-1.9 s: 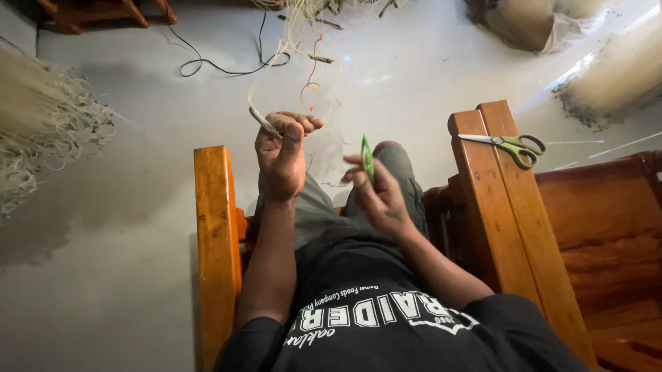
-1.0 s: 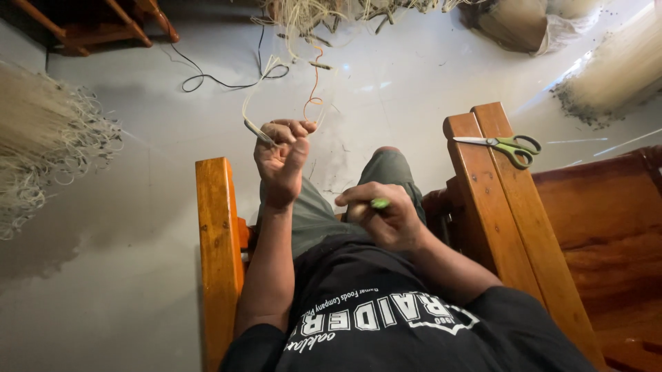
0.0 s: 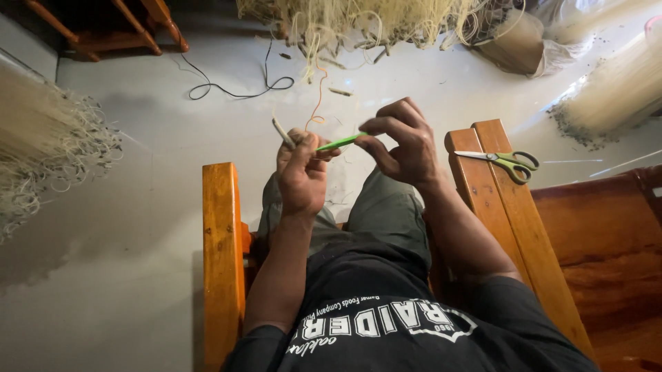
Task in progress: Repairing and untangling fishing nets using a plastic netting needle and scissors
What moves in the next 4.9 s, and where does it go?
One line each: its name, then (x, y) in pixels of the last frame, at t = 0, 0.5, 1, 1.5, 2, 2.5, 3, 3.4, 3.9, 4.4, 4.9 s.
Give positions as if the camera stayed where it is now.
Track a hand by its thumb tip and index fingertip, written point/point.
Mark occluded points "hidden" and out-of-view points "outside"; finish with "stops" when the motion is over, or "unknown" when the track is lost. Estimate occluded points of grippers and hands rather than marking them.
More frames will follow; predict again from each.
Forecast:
green plastic netting needle: (346, 141) (426, 234) (362, 202) (396, 225) (349, 175) (332, 172) (331, 177) (315, 175) (326, 172) (302, 192) (320, 186)
green-handled scissors: (499, 159) (499, 159) (499, 159) (499, 159) (499, 159) (493, 156) (495, 161) (493, 157) (451, 123) (382, 135) (386, 123)
fishing net line with lead sinkers: (283, 134) (308, 132) (286, 132) (293, 137) (314, 159) (277, 145) (274, 142) (251, 143) (269, 139) (237, 158) (264, 153)
left hand: (311, 138)/(310, 146) (347, 132)/(347, 141) (319, 133)/(318, 142) (341, 128)/(328, 147) (353, 171)/(349, 162) (293, 146)/(311, 155) (292, 145)/(311, 157) (273, 147)/(294, 157) (285, 144)/(303, 149) (256, 166)/(272, 173) (286, 158)/(302, 165)
right hand: (355, 139)/(361, 130) (396, 235)/(397, 224) (352, 210)/(349, 195) (365, 215)/(356, 212) (351, 187)/(343, 175) (475, 159)/(476, 146) (506, 173)/(505, 157) (512, 167)/(512, 143) (452, 138)/(462, 109) (390, 134)/(386, 113) (403, 115)/(393, 101)

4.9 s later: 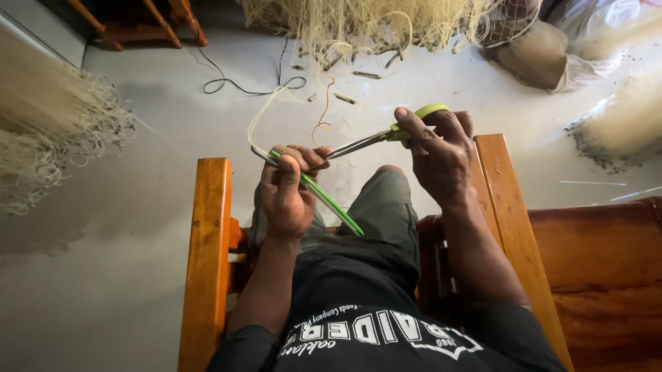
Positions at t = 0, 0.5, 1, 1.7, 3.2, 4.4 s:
green plastic netting needle: (317, 192) (322, 192) (322, 190) (327, 188) (295, 174) (395, 147)
green-handled scissors: (389, 134) (392, 139) (392, 137) (390, 140) (484, 171) (511, 172)
fishing net line with lead sinkers: (264, 155) (269, 155) (270, 154) (283, 156) (243, 141) (356, 136)
left hand: (284, 162)/(301, 170) (290, 160)/(307, 170) (291, 159)/(308, 168) (307, 161)/(321, 168) (260, 141)/(277, 147) (387, 151)/(395, 141)
right hand: (409, 127)/(398, 112) (409, 134)/(398, 118) (411, 132)/(400, 113) (410, 135)/(396, 115) (497, 188)/(493, 165) (388, 159)/(391, 149)

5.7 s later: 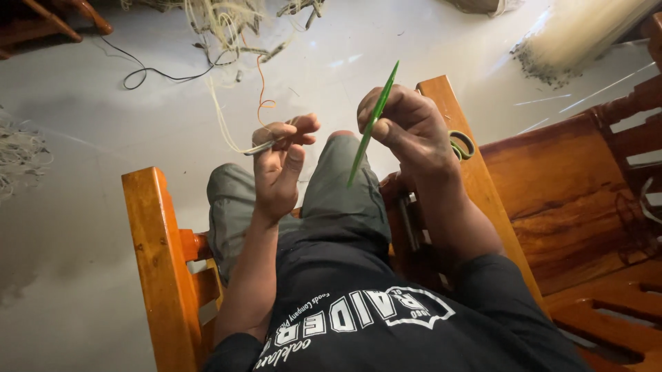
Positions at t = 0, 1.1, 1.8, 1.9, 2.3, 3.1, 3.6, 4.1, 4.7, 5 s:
green plastic netting needle: (373, 120) (435, 61) (540, 76) (466, 79) (438, 119) (475, 64) (355, 103) (436, 132) (417, 92) (407, 96)
fishing net line with lead sinkers: (259, 148) (149, 147) (163, 133) (186, 135) (346, 126) (200, 132) (286, 125) (345, 66) (201, 73) (186, 75)
left hand: (297, 148)/(290, 134) (214, 130)/(188, 135) (205, 132)/(199, 127) (219, 135)/(228, 140) (349, 130)/(361, 128) (105, 137)/(103, 132) (246, 116)/(253, 108) (294, 23)/(344, 2) (167, 69)/(171, 59) (187, 81)/(158, 69)
right hand: (373, 126)/(365, 119) (441, 61)/(444, 53) (557, 77)/(537, 62) (460, 93)/(439, 121) (409, 119)/(384, 96) (461, 38)/(440, 43) (340, 102)/(304, 110) (390, 123)/(395, 109) (388, 75)/(390, 66) (377, 84)/(376, 76)

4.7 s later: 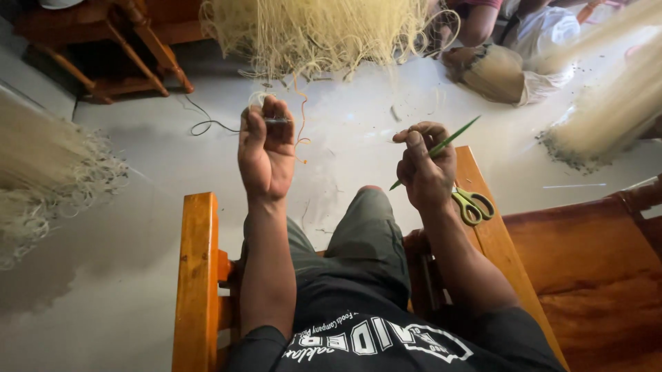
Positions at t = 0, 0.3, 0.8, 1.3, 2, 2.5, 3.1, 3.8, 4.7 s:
green plastic netting needle: (437, 151) (428, 153) (474, 145) (469, 136) (372, 137) (358, 131) (345, 146) (346, 133) (443, 120)
fishing net line with lead sinkers: (277, 121) (268, 121) (326, 136) (319, 145) (320, 147) (304, 143) (308, 135) (322, 123) (311, 110)
left hand: (255, 116)/(259, 110) (268, 125)/(250, 115) (315, 133)/(285, 129) (305, 144)/(297, 146) (317, 153)/(295, 140) (285, 141)/(281, 125) (305, 134)/(296, 135) (303, 124)/(294, 119) (275, 112)/(268, 104)
right hand: (414, 136)/(416, 130) (405, 142)/(405, 136) (450, 126)/(454, 120) (447, 119)/(449, 115) (333, 138)/(334, 135) (322, 128)/(322, 123) (309, 143)/(314, 140) (324, 125)/(325, 122) (445, 102)/(440, 94)

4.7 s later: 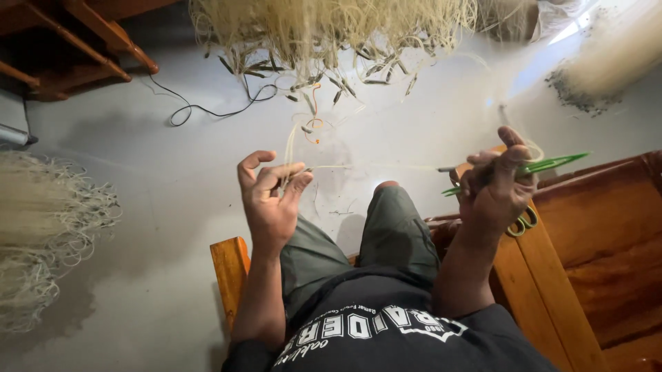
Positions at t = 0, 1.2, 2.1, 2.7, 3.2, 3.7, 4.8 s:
green plastic netting needle: (517, 170) (461, 143) (399, 204) (395, 200) (375, 197) (375, 202) (376, 213)
fishing net line with lead sinkers: (352, 167) (319, 222) (352, 198) (351, 210) (342, 198) (335, 205) (340, 199)
left hand: (308, 173)/(298, 165) (337, 240)/(329, 233) (314, 196)/(316, 191) (322, 198)/(330, 198) (336, 201)/(334, 200) (320, 201)/(320, 200) (340, 204)/(321, 215)
right hand: (522, 152)/(509, 133) (462, 123)/(446, 116) (378, 197)/(376, 190) (371, 197)/(372, 169) (345, 209)/(347, 196) (345, 203)/(344, 199) (346, 204)/(370, 174)

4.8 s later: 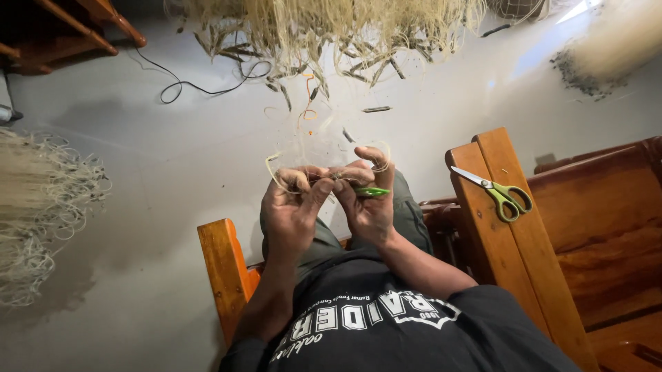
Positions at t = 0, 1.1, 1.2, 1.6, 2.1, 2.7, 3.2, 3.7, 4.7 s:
green plastic netting needle: (367, 192) (394, 165) (399, 161) (379, 177) (409, 167) (451, 162) (461, 169) (421, 177) (409, 149)
fishing net line with lead sinkers: (329, 177) (330, 189) (335, 192) (337, 186) (338, 178) (311, 151) (333, 162) (354, 177) (246, 185)
left hand: (329, 182)/(309, 194) (330, 195)/(313, 185) (333, 199)/(320, 189) (345, 192)/(334, 185) (278, 169)/(284, 165) (191, 141)/(187, 134) (255, 158)/(244, 152) (320, 180)/(341, 169) (236, 193)/(228, 191)
right hand: (335, 182)/(361, 151) (371, 161)/(384, 135) (374, 156)/(387, 133) (344, 194)/(365, 141) (374, 165)/(400, 131) (405, 154)/(442, 124) (409, 171)/(443, 135) (370, 185)/(397, 154) (376, 138)/(380, 132)

